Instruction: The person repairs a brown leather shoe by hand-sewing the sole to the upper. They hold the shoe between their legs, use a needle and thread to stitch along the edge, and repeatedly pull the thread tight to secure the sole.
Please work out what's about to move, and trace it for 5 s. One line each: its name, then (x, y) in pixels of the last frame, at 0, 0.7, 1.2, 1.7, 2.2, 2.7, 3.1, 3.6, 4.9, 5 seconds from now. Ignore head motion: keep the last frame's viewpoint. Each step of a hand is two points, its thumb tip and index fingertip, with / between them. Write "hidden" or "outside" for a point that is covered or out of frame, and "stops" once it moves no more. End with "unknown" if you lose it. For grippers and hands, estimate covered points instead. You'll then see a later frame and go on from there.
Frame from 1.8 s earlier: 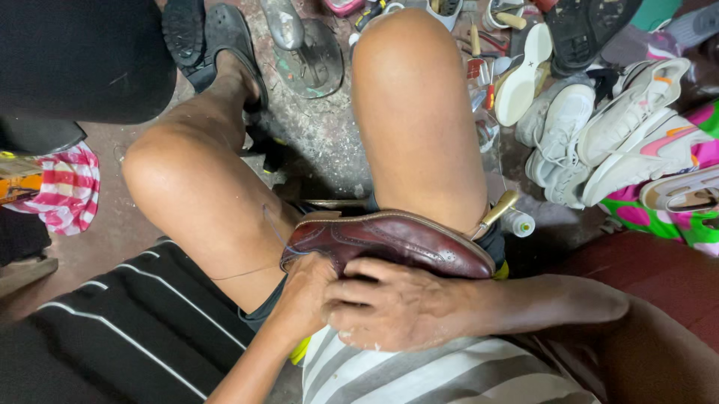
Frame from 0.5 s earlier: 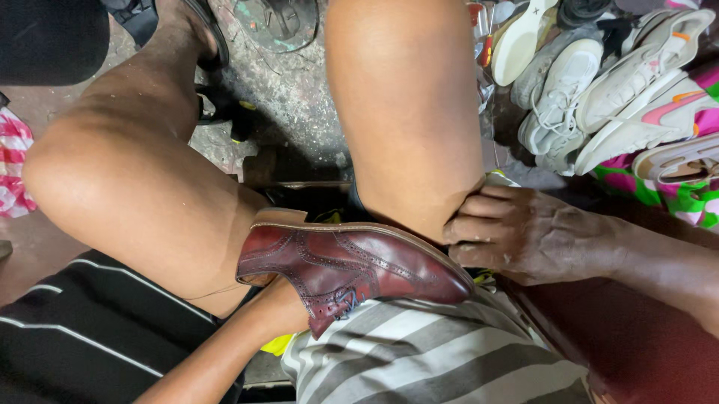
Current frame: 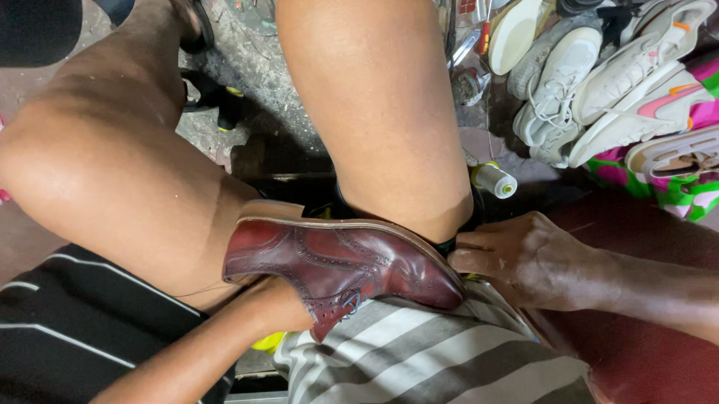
brown leather brogue shoe: (343, 267) (344, 264) (335, 269) (324, 260) (294, 229) (307, 238) (296, 246) (306, 246) stops
brass-handled stitching awl: hidden hidden hidden hidden hidden hidden (442, 299) hidden (437, 272) hidden
dark sewing thread: (202, 292) (209, 287) (213, 282) (216, 276) (242, 252) stops
left hand: (364, 294)/(371, 285) (364, 291)/(375, 276) (345, 303)/(355, 279) (344, 293)/(342, 265) (407, 267)/(394, 243) (449, 271)/(425, 262) (433, 293)/(411, 287) (381, 332)/(377, 320) (397, 299)/(388, 266) (398, 293)/(388, 263)
right hand: (488, 280)/(458, 263) (482, 277)/(457, 268) (487, 282)/(454, 267) (464, 294)/(462, 271) (470, 302)/(460, 272) (466, 296)/(461, 277) (464, 303)/(455, 282) (503, 264)/(470, 252) (448, 283)/(441, 266) (450, 280)/(444, 271)

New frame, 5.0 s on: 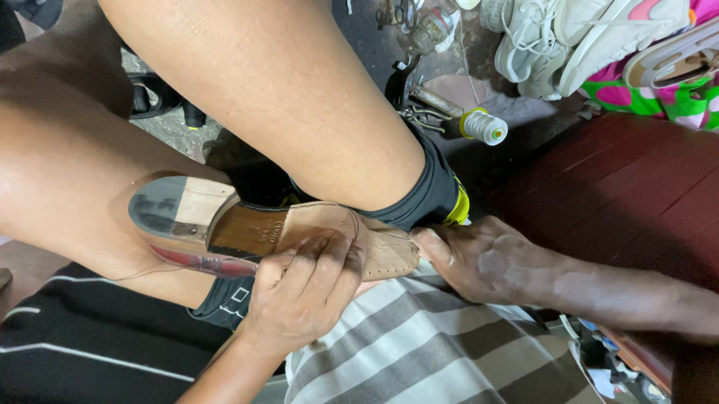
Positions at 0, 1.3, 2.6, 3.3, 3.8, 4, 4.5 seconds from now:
brown leather brogue shoe: (273, 233) (275, 221) (279, 242) (285, 222) (285, 219) (289, 217) (286, 227)
dark sewing thread: (144, 273) (144, 273) hidden (91, 255) (102, 247) (209, 207) hidden
left hand: (370, 270)/(352, 241) (390, 272)/(362, 241) (164, 282)/(169, 277) (248, 309)/(210, 246) (248, 315)/(248, 246) (211, 251)/(210, 216) (256, 284)/(224, 247)
right hand: (432, 249)/(427, 240) (467, 282)/(408, 258) (469, 264)/(416, 250) (491, 251)/(423, 244) (475, 238)/(424, 229) (471, 240)/(425, 230) (460, 243)/(420, 236)

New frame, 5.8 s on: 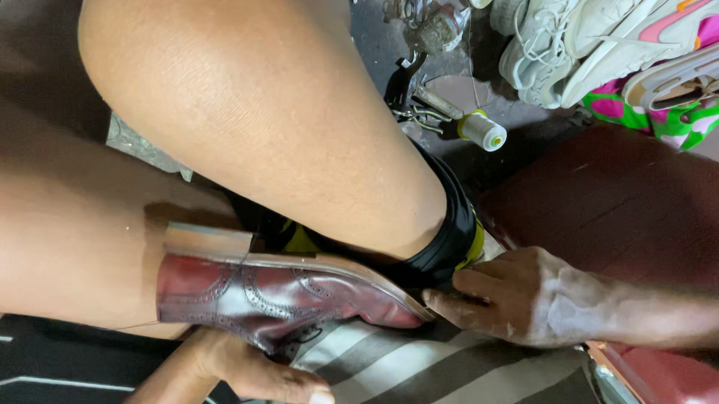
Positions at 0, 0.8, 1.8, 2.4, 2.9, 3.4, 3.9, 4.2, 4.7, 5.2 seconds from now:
brown leather brogue shoe: (286, 292) (278, 285) (307, 274) (298, 276) (295, 278) (284, 272) (278, 266) (281, 262) (288, 284) (299, 274)
dark sewing thread: (135, 325) (141, 326) (157, 327) (163, 320) (162, 328) (166, 314) (154, 319) (156, 313) (159, 321) (159, 319)
left hand: (319, 395)/(342, 331) (336, 391)/(365, 307) (311, 359)/(324, 281) (312, 375)/(332, 293) (329, 392)/(362, 314) (329, 382)/(369, 299) (328, 383)/(363, 307) (332, 374)/(366, 305) (319, 374)/(344, 308) (314, 354)/(325, 290)
right hand: (469, 313)/(430, 298) (438, 317)/(429, 308) (471, 281)/(442, 276) (462, 295)/(453, 308) (459, 313)/(459, 303) (440, 313)/(446, 312) (432, 308)/(442, 312) (430, 307)/(443, 309) (473, 311)/(435, 300) (454, 279)/(439, 269)

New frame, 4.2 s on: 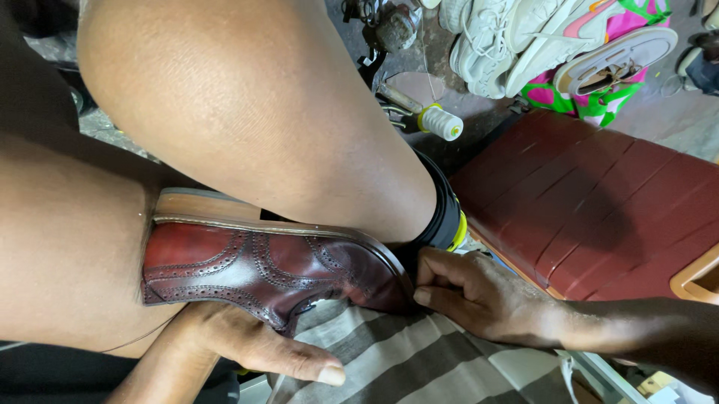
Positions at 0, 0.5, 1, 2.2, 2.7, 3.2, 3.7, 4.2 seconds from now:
brown leather brogue shoe: (273, 264) (281, 289) (293, 276) (287, 272) (288, 270) (281, 271) (281, 266) (315, 315)
dark sewing thread: (140, 336) (142, 346) (142, 342) (140, 345) (144, 338) (137, 348) (139, 340) (108, 361)
left hand: (337, 371)/(360, 300) (321, 376)/(336, 307) (314, 356)/(315, 292) (299, 349)/(304, 287) (300, 363)/(304, 309) (295, 360)/(295, 303) (308, 331)/(303, 288) outside
right hand: (420, 294)/(432, 295) (461, 292)/(425, 285) (441, 263)/(426, 256) (438, 256)/(419, 256) (448, 262)/(422, 261) (454, 258)/(415, 253) (457, 259)/(415, 246) (403, 293)/(362, 242)

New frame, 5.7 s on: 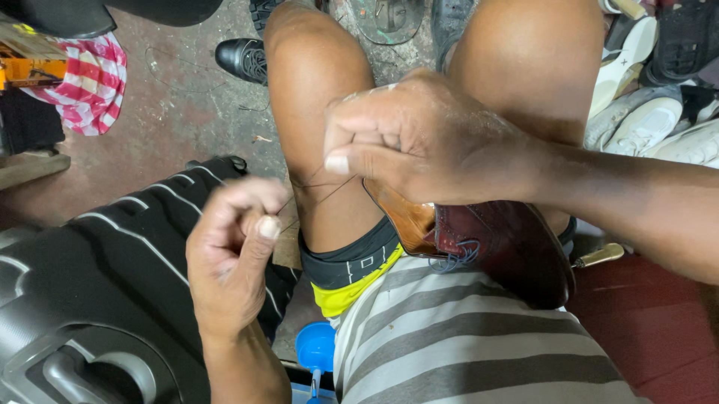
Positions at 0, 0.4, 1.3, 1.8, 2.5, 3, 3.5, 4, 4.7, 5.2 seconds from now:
brown leather brogue shoe: (483, 241) (483, 241) (483, 241) (483, 241) (483, 241) (463, 195) (482, 212) (466, 219) (457, 232) (456, 228)
dark sewing thread: (320, 189) (226, 147) (269, 155) (291, 160) (347, 186) (309, 189) (331, 192) (335, 197) (332, 201) (348, 201)
left hand: (277, 220)/(273, 201) (151, 295)/(171, 276) (117, 274)/(146, 266) (175, 193)/(144, 186) (323, 219)/(317, 218) (379, 210)/(385, 195) (421, 246)/(424, 227) (456, 274)/(490, 238) (446, 285)/(476, 259) (440, 279)/(469, 255)
right hand: (337, 162)/(351, 162) (342, 39)/(340, 31) (313, 254)/(310, 222) (352, 173)/(342, 161) (371, 177)/(389, 173) (431, 275)/(430, 243) (444, 318)/(437, 296) (450, 345)/(457, 324) (592, 262)/(576, 248) (592, 270)/(569, 244)

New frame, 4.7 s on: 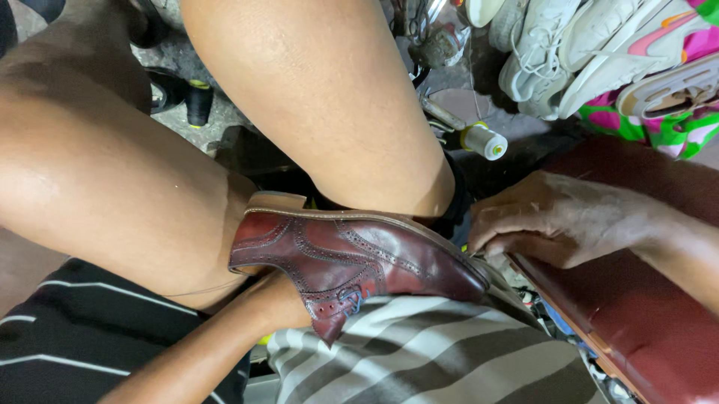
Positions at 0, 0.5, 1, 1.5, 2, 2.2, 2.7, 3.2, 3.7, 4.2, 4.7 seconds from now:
brown leather brogue shoe: (354, 260) (352, 256) (356, 258) (341, 259) (338, 256) (336, 250) (338, 249) (331, 241) (339, 241) stops
dark sewing thread: (197, 293) (212, 287) hidden hidden hidden hidden hidden hidden hidden hidden hidden
left hand: (354, 325)/(388, 276) (345, 321)/(380, 274) (336, 318)/(376, 275) (383, 278)/(372, 286) (392, 259)/(391, 267) (385, 266)/(383, 280) (375, 268)/(382, 265) (384, 268)/(391, 269) (381, 271)/(395, 261) (377, 266)/(378, 276) (374, 260)/(389, 256)
right hand: (495, 258)/(469, 253) (508, 256)/(465, 245) (503, 256)/(469, 243) (483, 260)/(465, 246) (474, 266)/(459, 252) (471, 264)/(460, 255) (472, 268)/(459, 256) (472, 270)/(462, 265) (480, 259)/(462, 252) (470, 265)/(460, 252) (468, 266)/(463, 256)

